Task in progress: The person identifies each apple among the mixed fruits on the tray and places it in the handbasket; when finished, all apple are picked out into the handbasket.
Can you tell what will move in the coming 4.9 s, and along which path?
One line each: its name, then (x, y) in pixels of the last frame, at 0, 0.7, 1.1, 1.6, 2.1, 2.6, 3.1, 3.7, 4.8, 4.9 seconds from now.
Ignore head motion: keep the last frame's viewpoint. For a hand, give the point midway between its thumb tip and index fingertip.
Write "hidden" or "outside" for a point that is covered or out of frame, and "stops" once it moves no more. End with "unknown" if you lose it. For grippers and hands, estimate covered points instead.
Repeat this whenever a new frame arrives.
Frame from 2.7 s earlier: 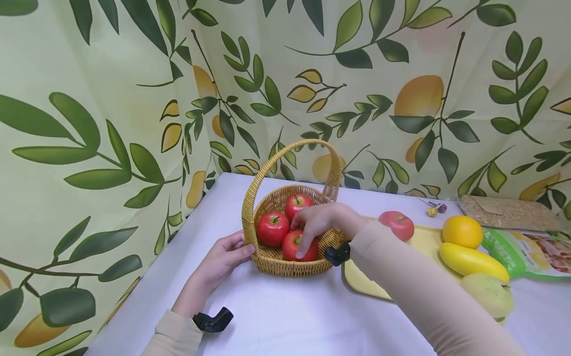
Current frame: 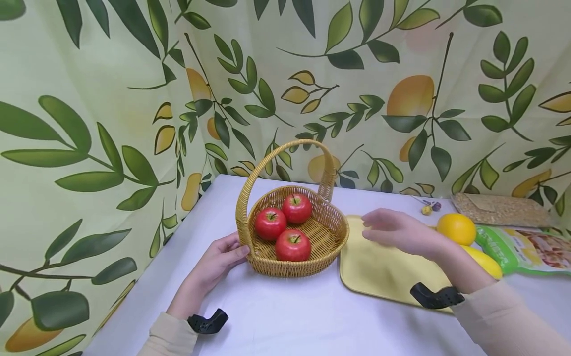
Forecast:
red apple: (388, 225) (388, 225) (388, 225) (390, 226) (386, 231) (384, 234) (382, 238) (379, 244) stops
right hand: (368, 230) (384, 230) (404, 223) (402, 218) (395, 226) (394, 229) (391, 231) (380, 238) stops

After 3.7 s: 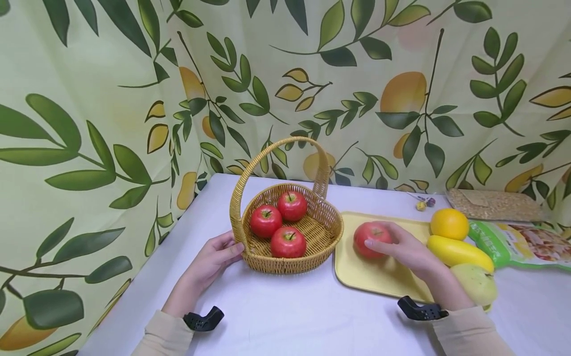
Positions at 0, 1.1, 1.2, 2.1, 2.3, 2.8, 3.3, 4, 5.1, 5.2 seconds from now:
red apple: (372, 240) (371, 241) (370, 240) (371, 225) (368, 221) (362, 219) (353, 214) (334, 213) (316, 224) (315, 226)
right hand: (374, 235) (372, 235) (371, 234) (375, 218) (373, 213) (366, 210) (357, 207) (335, 208) (314, 220) (312, 222)

